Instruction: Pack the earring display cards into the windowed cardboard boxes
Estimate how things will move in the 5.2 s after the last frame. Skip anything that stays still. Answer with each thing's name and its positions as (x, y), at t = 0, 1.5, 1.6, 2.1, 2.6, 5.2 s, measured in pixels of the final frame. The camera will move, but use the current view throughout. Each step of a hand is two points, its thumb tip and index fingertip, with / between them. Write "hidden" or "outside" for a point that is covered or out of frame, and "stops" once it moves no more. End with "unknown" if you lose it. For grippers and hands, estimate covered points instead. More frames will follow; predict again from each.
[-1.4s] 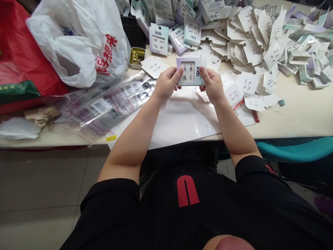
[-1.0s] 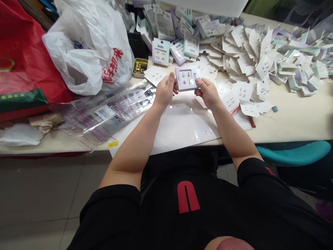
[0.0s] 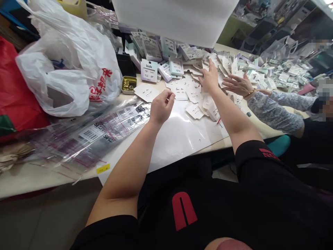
purple and teal windowed box: hidden hidden hidden (215, 83) (187, 108) (166, 85)
left hand: (173, 96)/(174, 100) (171, 99)/(172, 103) (172, 100)/(173, 103) (172, 101)/(173, 104) (185, 105)/(190, 97) (178, 98)/(165, 86)
right hand: (195, 76)/(198, 74) (241, 86)/(248, 87) (239, 86)/(241, 85) (215, 87)/(218, 85) (197, 92)/(189, 97) (209, 88)/(208, 91)

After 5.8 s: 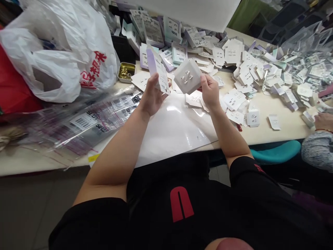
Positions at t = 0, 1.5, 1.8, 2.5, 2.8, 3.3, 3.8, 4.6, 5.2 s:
purple and teal windowed box: (157, 70) hidden (172, 77) (178, 84) (176, 82) (166, 72) (158, 70) (174, 84) (169, 79)
white earring display card: (188, 76) (186, 96) (185, 94) (188, 97) (187, 97) (187, 91) (181, 89) (185, 95) (197, 86)
right hand: (187, 79)/(187, 81) (186, 92)/(185, 91) (184, 95)/(190, 80) (182, 95)/(192, 78) (183, 95)/(189, 79) (197, 84)/(190, 85) (192, 85)/(174, 93) (191, 84)/(175, 97) (212, 74)/(188, 87)

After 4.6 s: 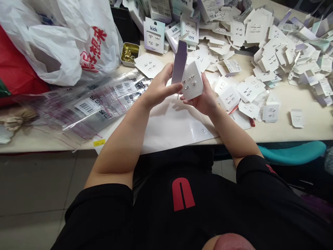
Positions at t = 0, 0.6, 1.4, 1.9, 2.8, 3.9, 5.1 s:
purple and teal windowed box: (180, 65) (174, 60) (178, 79) (181, 83) (184, 87) (184, 81) hidden
white earring display card: (191, 81) (207, 69) (196, 89) (198, 93) (200, 95) (200, 94) (200, 87)
left hand: (183, 85)/(186, 72) (177, 84)/(170, 45) (175, 85)/(179, 60) (184, 89)/(186, 68) (185, 94)/(191, 74) (183, 87)/(193, 72) unknown
right hand: (200, 67)/(180, 83) (227, 52)/(196, 70) (198, 69)/(186, 87) (194, 73)/(187, 94) (194, 80)/(191, 96) (195, 80)/(191, 96) (197, 77)/(193, 92)

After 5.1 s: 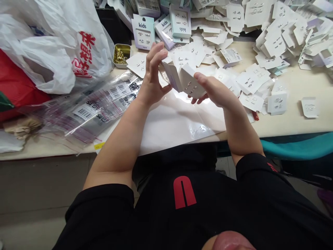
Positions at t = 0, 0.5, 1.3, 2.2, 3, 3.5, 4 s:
purple and teal windowed box: hidden (174, 75) (179, 82) (173, 68) (183, 80) (180, 75) (181, 78)
white earring display card: (191, 83) (190, 88) (196, 90) (193, 68) hidden hidden hidden
right hand: (186, 72)/(186, 89) (183, 79)/(187, 96) (188, 75)/(188, 93) (193, 62)/(192, 73) (181, 81)/(189, 79) (182, 81)/(178, 65) (171, 93)/(184, 59)

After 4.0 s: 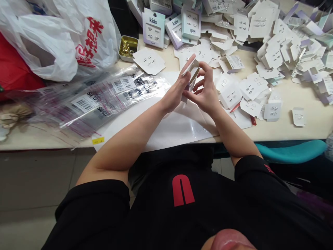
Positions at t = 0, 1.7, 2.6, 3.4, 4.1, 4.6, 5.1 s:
purple and teal windowed box: (189, 78) (189, 80) (188, 77) (189, 71) (175, 40) stops
white earring display card: hidden hidden (186, 78) (188, 72) (174, 40) stops
purple and teal windowed box: hidden hidden hidden hidden hidden (240, 45) (166, 48)
right hand: (179, 92)/(194, 60) (178, 99)/(184, 64) (199, 69)/(194, 79) (196, 60)/(199, 75) (205, 51)/(209, 42) (241, 54)/(234, 64) (194, 79)/(194, 73)

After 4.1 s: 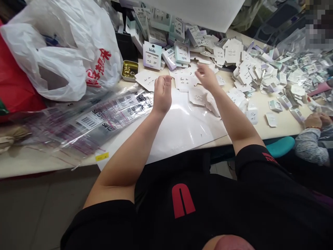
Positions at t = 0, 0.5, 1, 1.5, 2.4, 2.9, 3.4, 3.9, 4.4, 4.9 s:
purple and teal windowed box: hidden (221, 68) (166, 72) hidden hidden (179, 92) (166, 74) (175, 89) (179, 94) (181, 99)
white earring display card: (197, 97) (197, 97) (197, 97) (193, 80) (190, 95) (190, 93) (202, 83) (195, 95) (195, 104) (196, 107)
left hand: (166, 74)/(172, 80) (184, 86)/(177, 78) (181, 87)/(162, 70) unknown
right hand: (195, 73)/(197, 66) (222, 74)/(218, 81) (190, 94)/(188, 89) (204, 70)/(197, 80) (195, 81)/(180, 99) (196, 83)/(180, 95) (210, 75)/(190, 82) (200, 81)/(182, 92) (190, 90)/(185, 102) (188, 92)/(184, 106)

